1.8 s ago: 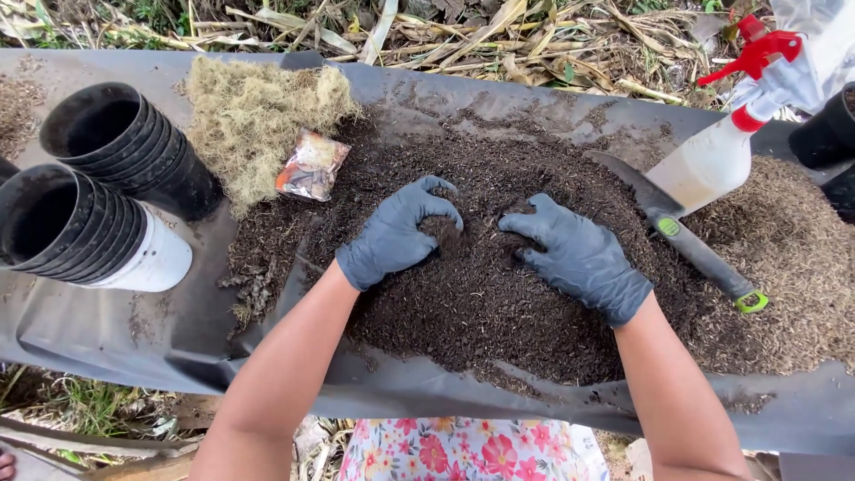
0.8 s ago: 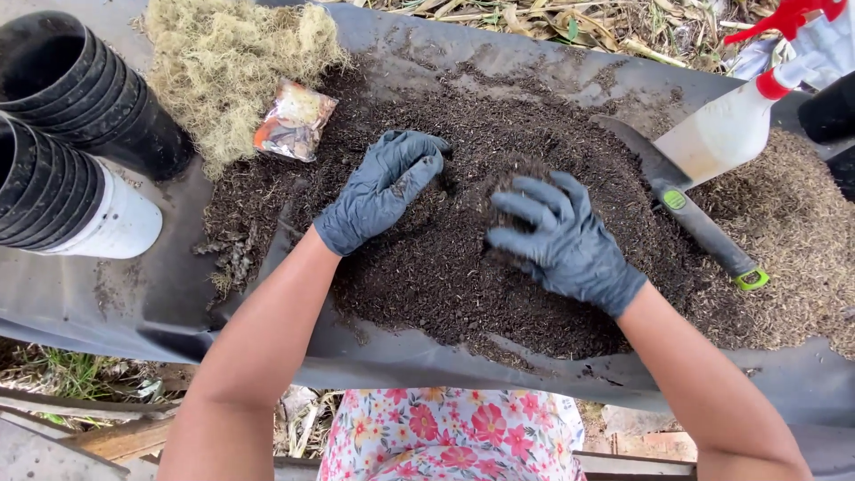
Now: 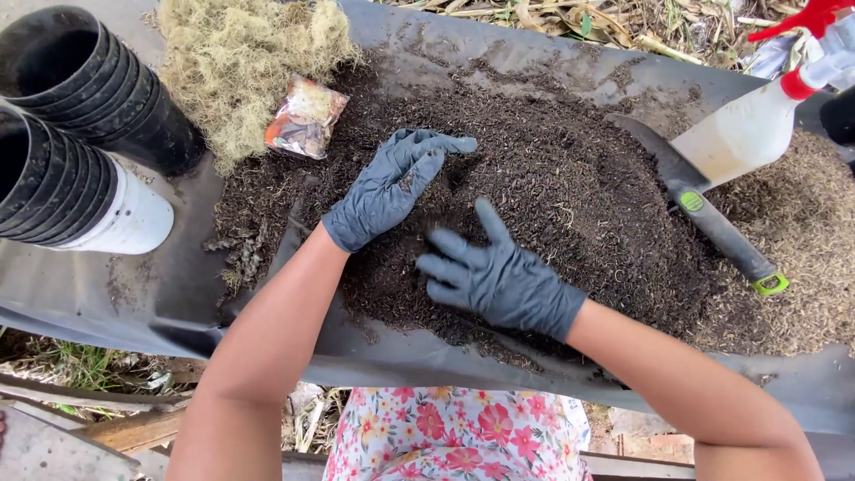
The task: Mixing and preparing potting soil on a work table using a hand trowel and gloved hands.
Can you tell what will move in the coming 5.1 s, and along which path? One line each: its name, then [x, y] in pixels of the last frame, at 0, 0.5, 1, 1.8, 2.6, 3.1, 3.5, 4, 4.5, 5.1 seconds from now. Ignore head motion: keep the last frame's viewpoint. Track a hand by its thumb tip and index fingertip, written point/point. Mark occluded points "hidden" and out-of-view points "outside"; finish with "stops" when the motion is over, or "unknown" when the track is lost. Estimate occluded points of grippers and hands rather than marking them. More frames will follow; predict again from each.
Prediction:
left hand: [458, 156]/[469, 138] [465, 200]/[471, 153] [480, 255]/[500, 175] [459, 212]/[464, 168] [440, 204]/[465, 135] [482, 187]/[472, 101] [494, 234]/[498, 137] [440, 182]/[460, 149] [459, 195]/[464, 165] [479, 226]/[472, 137]
right hand: [503, 267]/[486, 204] [552, 239]/[556, 184] [517, 268]/[507, 210] [572, 241]/[549, 219] [540, 169]/[545, 115] [503, 151]/[506, 119] [487, 234]/[466, 195] [553, 188]/[529, 167] [558, 191]/[566, 185] [590, 220]/[592, 162]

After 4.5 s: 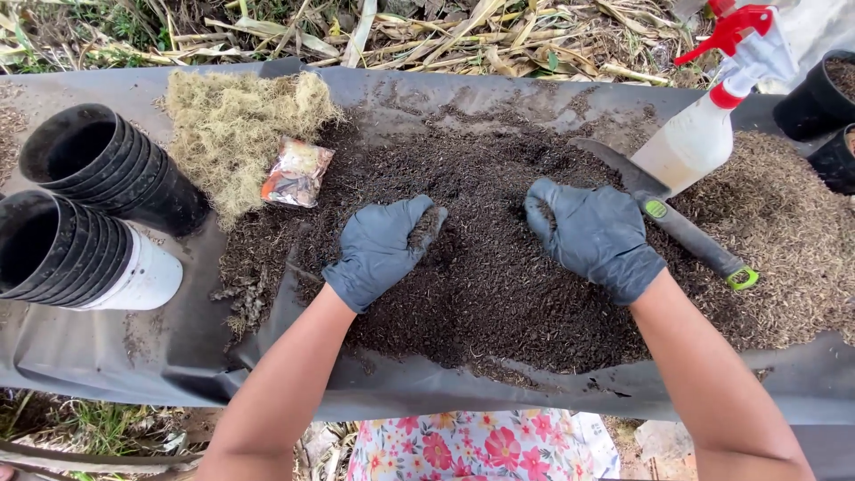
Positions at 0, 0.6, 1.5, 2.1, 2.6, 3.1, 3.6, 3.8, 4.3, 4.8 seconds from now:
hand trowel with grey and green handle: [652, 204] [652, 204] [626, 198] [538, 137] [544, 144] [589, 240] [609, 282] [574, 351] [566, 236] [625, 194]
left hand: [436, 225]/[438, 198] [458, 251]/[442, 173] [410, 191]/[400, 155] [397, 170]/[392, 141] [396, 180]/[390, 129] [447, 261]/[447, 190] [374, 232]/[432, 203] [397, 212]/[414, 165] [399, 184]/[408, 150] [364, 208]/[363, 164]
right hand: [525, 212]/[534, 206] [556, 235]/[553, 184] [647, 232]/[639, 193] [560, 155]/[559, 133] [574, 159]/[556, 129] [614, 251]/[609, 240] [632, 293]/[635, 274] [599, 363]/[595, 331] [588, 256]/[587, 228] [626, 210]/[629, 182]

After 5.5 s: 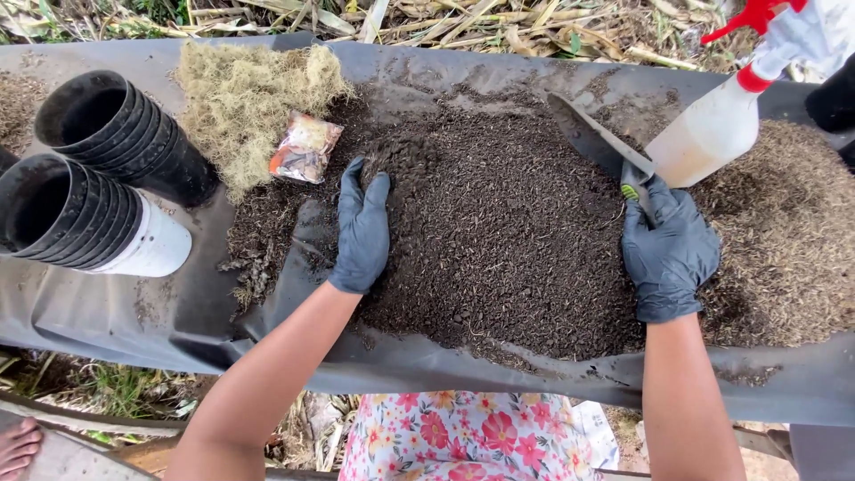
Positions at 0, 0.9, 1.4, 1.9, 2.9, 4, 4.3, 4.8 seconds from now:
hand trowel with grey and green handle: [632, 179] [632, 179] [632, 180] [633, 180] [651, 175] [642, 176] [641, 178] [642, 159]
left hand: [384, 185]/[361, 159] [488, 150]/[491, 132] [521, 255]/[530, 178] [391, 184]/[408, 142] [406, 164]/[410, 142] [439, 152]/[457, 158] [462, 200]/[476, 147] [421, 158]/[441, 148]
right hand: [632, 198]/[635, 166] [634, 203]/[638, 170] [634, 200]/[637, 172] [632, 197]/[637, 173] [651, 187]/[666, 172] [642, 188]/[656, 176] [642, 189]/[656, 177] [644, 169]/[662, 150]

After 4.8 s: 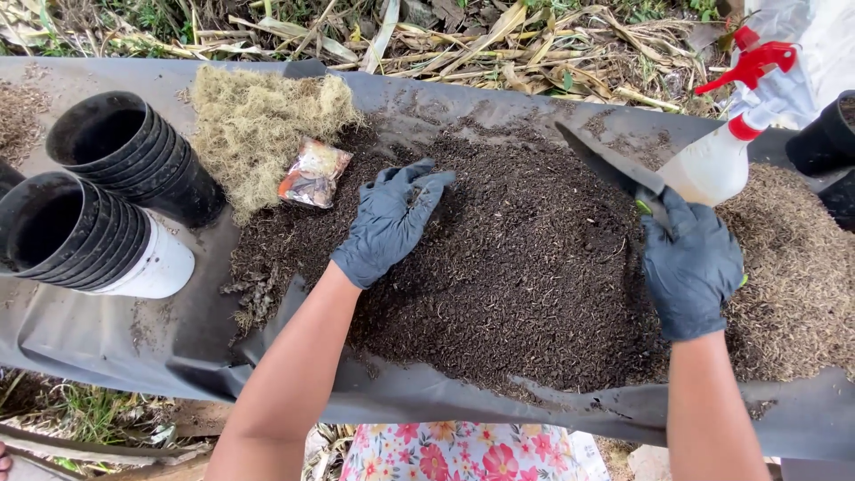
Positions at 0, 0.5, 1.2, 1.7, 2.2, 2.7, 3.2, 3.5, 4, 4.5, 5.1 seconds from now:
hand trowel with grey and green handle: [644, 196] [623, 178] [637, 177] [633, 177] [627, 181] [549, 140] [525, 154] [612, 163] [627, 188] [599, 237] [745, 279]
left hand: [437, 188]/[454, 178] [442, 197]/[439, 167] [437, 193]/[431, 165] [437, 192]/[428, 159] [432, 186]/[424, 156] [406, 162]/[398, 133] [399, 152]/[388, 125] [400, 165]/[399, 137] [404, 168]/[400, 140] [485, 245]/[495, 191] [459, 229]/[475, 211]
right hand: [645, 205]/[661, 187] [619, 185]/[635, 178] [492, 199]/[486, 165] [627, 203]/[649, 195] [616, 198]/[654, 194] [564, 153]/[566, 135] [552, 165]/[547, 141] [632, 175]/[631, 160] [635, 196]/[638, 194] [630, 258]/[618, 254] [759, 287]/[751, 295]

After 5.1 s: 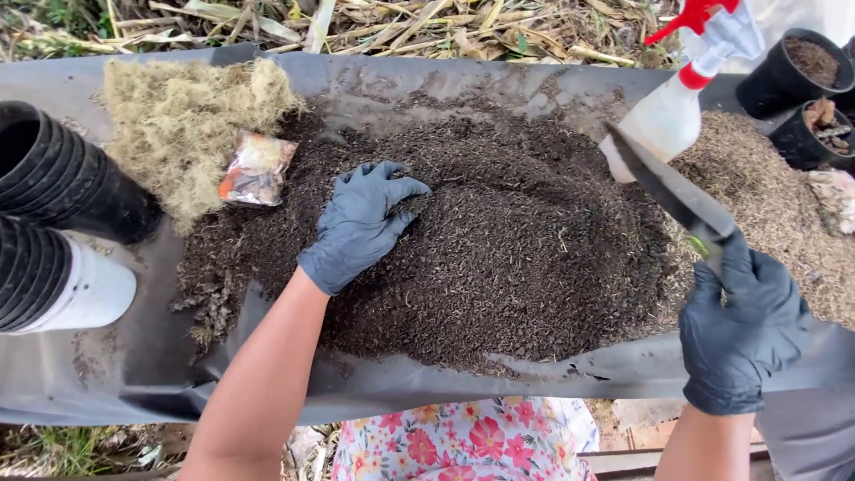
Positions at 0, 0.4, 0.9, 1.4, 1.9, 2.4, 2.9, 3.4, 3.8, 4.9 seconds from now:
hand trowel with grey and green handle: [701, 230] [688, 270] [645, 252] [623, 189] [615, 175] [628, 205] [635, 208] stops
pile of dark potting soil: [481, 243] [481, 243] [472, 244] [470, 241] [466, 243] [466, 249] [468, 247] [462, 249] [468, 257] [465, 256]
left hand: [416, 212]/[430, 191] [412, 214]/[429, 189] [414, 212]/[427, 193] [416, 210]/[429, 190] [417, 209]/[429, 189] [417, 213]/[427, 191] [420, 209]/[425, 195] [411, 199]/[417, 149] stops
right hand: [716, 236]/[709, 245] [703, 293]/[726, 304] [643, 272]/[659, 262] [636, 203]/[650, 206] [628, 200]/[635, 177] [624, 229]/[646, 190] [544, 237]/[594, 180] [455, 216]/[446, 191] [473, 157]/[487, 122] [545, 209]/[529, 196]

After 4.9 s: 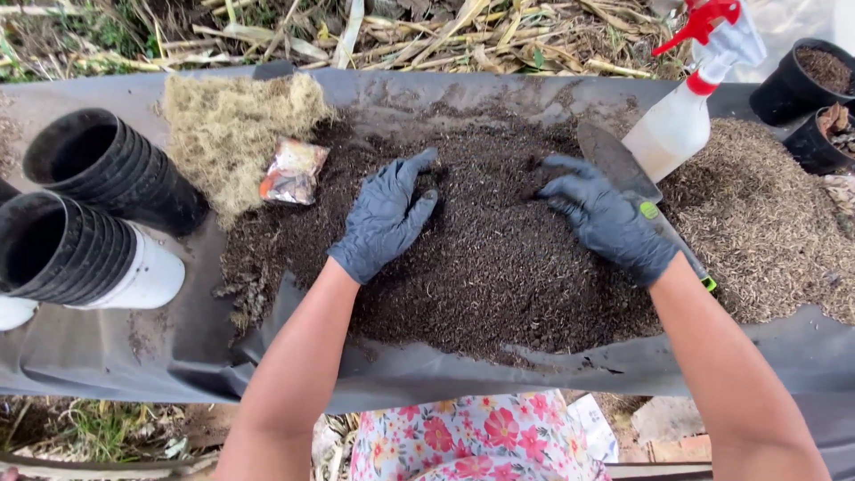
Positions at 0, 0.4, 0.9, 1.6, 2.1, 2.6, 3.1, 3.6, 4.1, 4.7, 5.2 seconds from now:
left hand: [432, 190]/[437, 153] [434, 197]/[441, 165] [432, 198]/[439, 169] [431, 198]/[436, 162] [431, 197]/[438, 170] [424, 184]/[440, 166] [420, 185]/[435, 168] [422, 186]/[436, 168] [463, 263]/[465, 172] [429, 262]/[388, 176] [430, 297]/[361, 191]
right hand: [557, 204]/[542, 192] [558, 214]/[534, 214] [473, 361]/[435, 339] [510, 295]/[476, 296] [507, 269]/[497, 261] [468, 314]/[462, 270] [529, 200]/[519, 167] [545, 164]/[545, 142] [496, 229]/[492, 168] [505, 198]/[499, 160] [509, 211]/[495, 169]

